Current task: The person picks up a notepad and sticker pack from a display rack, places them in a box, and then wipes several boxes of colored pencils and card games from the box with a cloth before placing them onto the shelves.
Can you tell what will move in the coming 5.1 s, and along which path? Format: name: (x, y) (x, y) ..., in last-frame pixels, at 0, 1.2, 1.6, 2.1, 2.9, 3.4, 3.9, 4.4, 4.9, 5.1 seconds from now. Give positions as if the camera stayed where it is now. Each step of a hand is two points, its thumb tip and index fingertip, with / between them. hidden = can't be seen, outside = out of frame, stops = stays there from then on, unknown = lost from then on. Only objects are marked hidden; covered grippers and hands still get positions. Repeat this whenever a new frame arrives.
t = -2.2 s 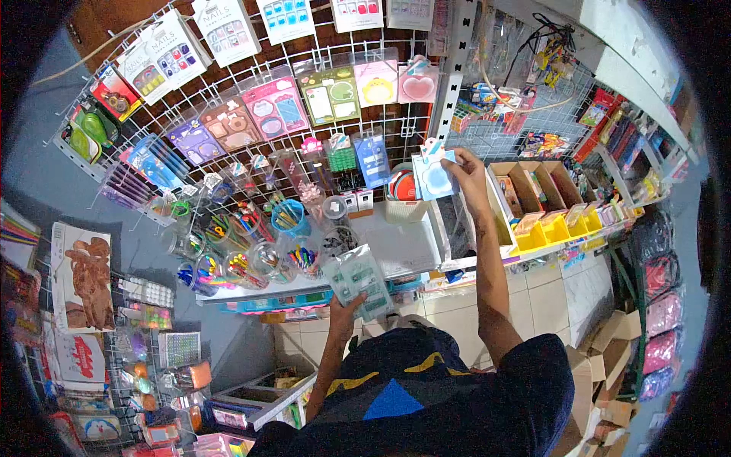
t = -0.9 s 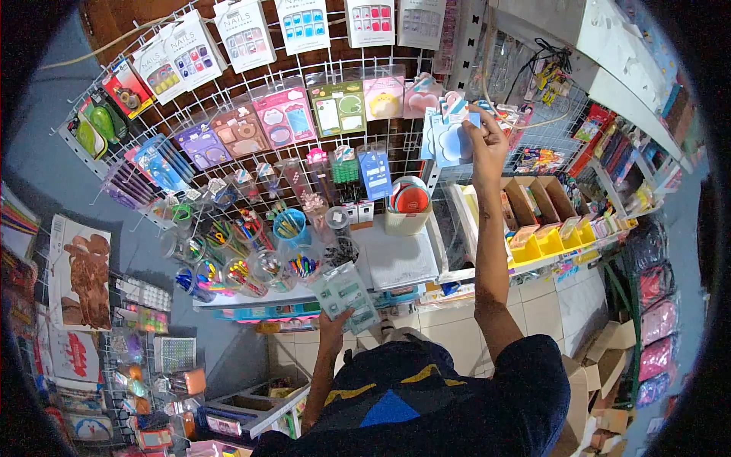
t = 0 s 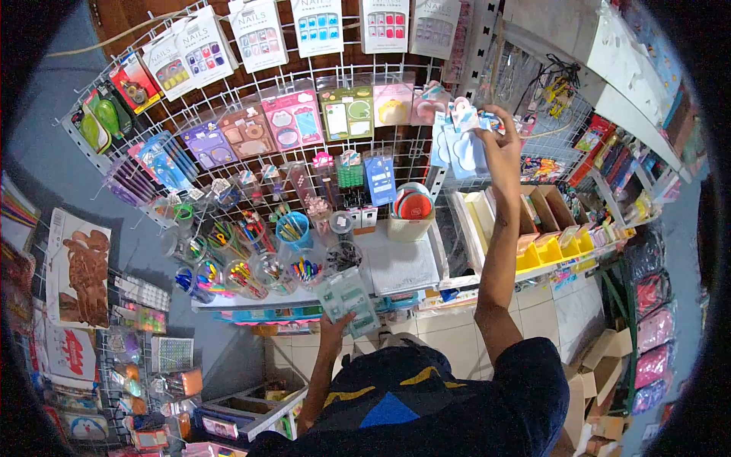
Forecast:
blue cloud notepad: (469, 151) (474, 162) (462, 140) (433, 116) stops
blue cloud notepad: (448, 144) (432, 109) (432, 109) hidden hidden hidden hidden hidden hidden hidden
green sticker pack: (347, 302) (342, 304) (350, 297) (351, 302) (366, 294) (363, 304) (360, 305) (356, 310) (347, 318) (347, 316)
cream basket of round items: (411, 213) (411, 213) (411, 213) (411, 213) (414, 212) (416, 222) (401, 223) stops
left hand: (353, 315)/(342, 302) (346, 318)/(336, 306) (356, 313)/(346, 300) (356, 316)/(346, 305) (373, 308)/(366, 298) (369, 317)/(361, 307) (369, 319)/(356, 307) (365, 322)/(353, 311) (358, 327)/(346, 318) (358, 326)/(346, 315)
right hand: (478, 128)/(486, 107) (486, 149)/(496, 123) (474, 128)/(476, 104) (445, 103)/(456, 87) (418, 225)/(419, 215) (427, 236)/(425, 230) (413, 234)/(411, 228) (397, 191)/(406, 178) (390, 187)/(392, 181) (398, 179)/(400, 172)

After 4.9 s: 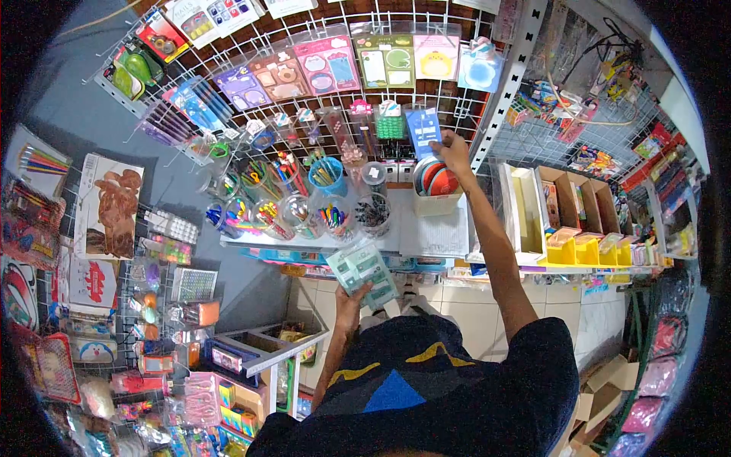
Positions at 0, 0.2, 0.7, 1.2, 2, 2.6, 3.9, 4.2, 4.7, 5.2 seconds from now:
green sticker pack: hidden hidden hidden (438, 215) (483, 178) (466, 138) (472, 132) stops
green sticker pack: hidden hidden hidden hidden (406, 256) (410, 262) (426, 239) (468, 200) (485, 174) (481, 164)
green sticker pack: (362, 273) (362, 271) (367, 266) (394, 226) (374, 247) (378, 257) (391, 238) (402, 233) (397, 248) (391, 251)
left hand: (370, 285)/(361, 273) (370, 283)/(361, 270) (374, 278)/(365, 264) (410, 243)/(406, 232) (392, 261)/(384, 252) (400, 272)/(392, 263) (412, 251)/(404, 244) (421, 246)/(415, 236) (416, 262)/(409, 250) (410, 266)/(403, 254)
right hand: (431, 145)/(434, 139) (441, 138)/(444, 131) (433, 159)/(440, 152) (440, 235)/(444, 221) (487, 177)/(498, 155) (477, 141)/(481, 123) (449, 209)/(458, 183) (469, 197)/(487, 171) (486, 159)/(502, 132) (482, 155)/(498, 128)

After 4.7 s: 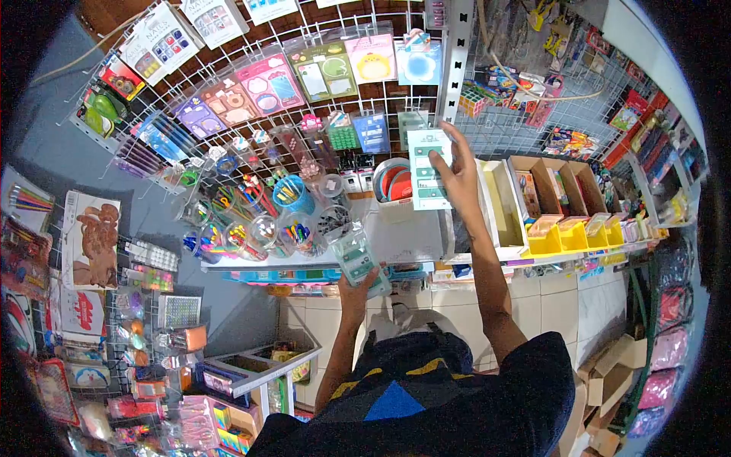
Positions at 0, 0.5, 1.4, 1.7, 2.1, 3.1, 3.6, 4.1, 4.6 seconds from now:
green sticker pack: (431, 169) (430, 160) (411, 130) (411, 130) (411, 130) hidden hidden hidden hidden
green sticker pack: (358, 258) (354, 261) (368, 239) (397, 235) (425, 182) (416, 132) stops
cream basket of round items: (394, 190) (394, 190) (394, 190) (394, 190) (394, 190) (394, 190) (394, 190) (393, 188) (406, 173)
left hand: (376, 270)/(369, 259) (372, 275)/(365, 263) (377, 254)/(374, 244) (405, 252)/(400, 237) (394, 269)/(392, 258) (367, 282)/(368, 277) (347, 298)/(347, 292) (366, 302)/(363, 295) (367, 304)/(364, 296)
right hand: (432, 154)/(446, 123) (432, 151)/(445, 120) (401, 210)/(407, 186) (409, 228)/(403, 212) (438, 167)/(439, 144) (433, 135)/(427, 112) (419, 151)/(424, 143) (404, 207)/(405, 157) (415, 192)/(421, 146)

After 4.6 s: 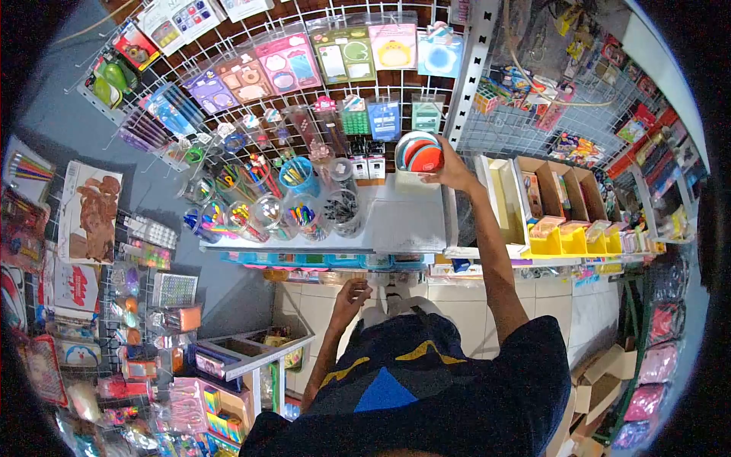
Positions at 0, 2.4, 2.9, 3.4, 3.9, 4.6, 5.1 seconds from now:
red cloth: hidden hidden (519, 418) (519, 418) (519, 418) (519, 412) (542, 438)
left hand: (369, 291)/(366, 282) (357, 334)/(353, 330) (378, 370)/(375, 369) (407, 367)/(404, 363) (524, 405)/(523, 384) (520, 408)/(525, 399) (521, 408)/(526, 399)
right hand: (425, 181)/(433, 137) (468, 350)/(466, 350) (474, 426)/(467, 429) (489, 450)/(492, 449) outside (504, 410)/(506, 410) (530, 445)/(531, 449)

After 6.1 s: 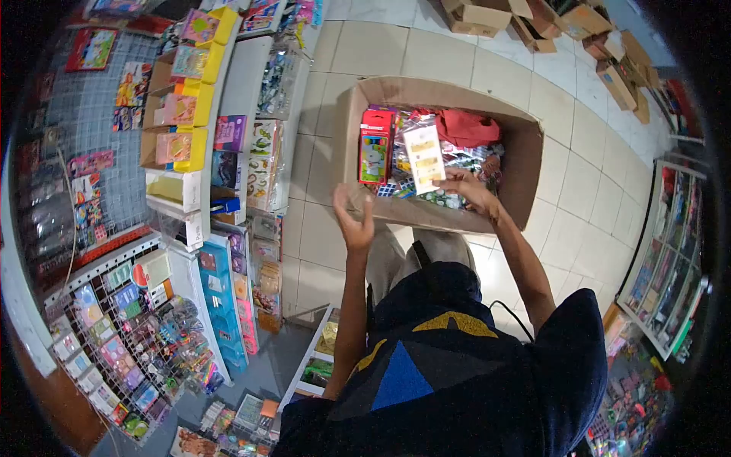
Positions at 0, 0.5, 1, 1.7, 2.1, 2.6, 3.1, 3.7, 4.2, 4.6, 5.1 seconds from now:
yellow sticker pack: (424, 158) (245, 309) (262, 356) (120, 297) (124, 295) (125, 289) (117, 278) stops
left hand: (365, 200)/(338, 185) (247, 320)/(235, 312) (257, 369)/(246, 365) (269, 320)/(274, 318) (302, 318)/(308, 315) (285, 318)/(289, 316) (299, 319)/(304, 315) (297, 323)/(299, 319) (297, 320)/(300, 317) (298, 286)/(302, 283) (319, 239)/(316, 232)
right hand: (436, 185)/(430, 178) (262, 318)/(236, 291) (253, 354)/(242, 352) (111, 305)/(101, 302) (115, 302)/(104, 298) (116, 294)/(104, 294) (113, 280)/(103, 276) (123, 282)/(112, 277) (281, 262)/(279, 260) (409, 263)/(408, 258) (472, 208)/(475, 203)

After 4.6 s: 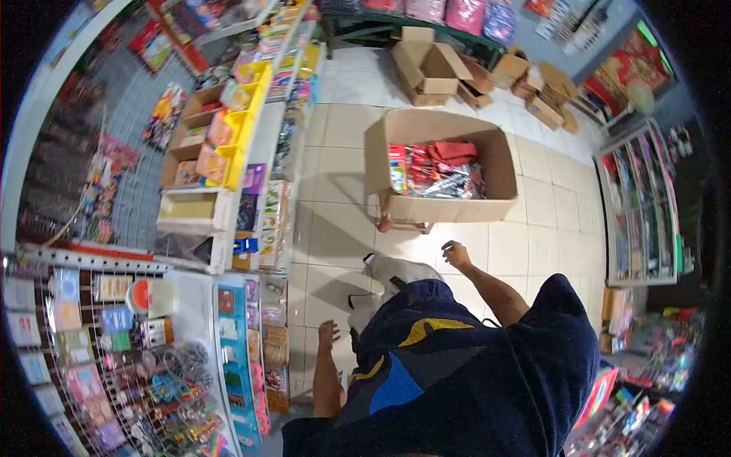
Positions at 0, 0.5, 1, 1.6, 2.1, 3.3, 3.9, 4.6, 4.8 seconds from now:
left hand: (330, 320)/(331, 320) (366, 240)/(358, 241) (409, 197)/(387, 195) (406, 196)/(387, 197) (401, 198)/(384, 199) (392, 195)/(373, 194) (391, 199)/(373, 197) (453, 201)/(433, 208) (466, 200)/(447, 206)
right hand: (445, 251)/(442, 248) (481, 184)/(481, 183) (469, 205)/(465, 199) (458, 189)/(458, 184) (515, 182)/(521, 174) (507, 186)/(506, 178) (505, 191)/(506, 184) (539, 236)/(537, 242) (555, 230)/(553, 236)

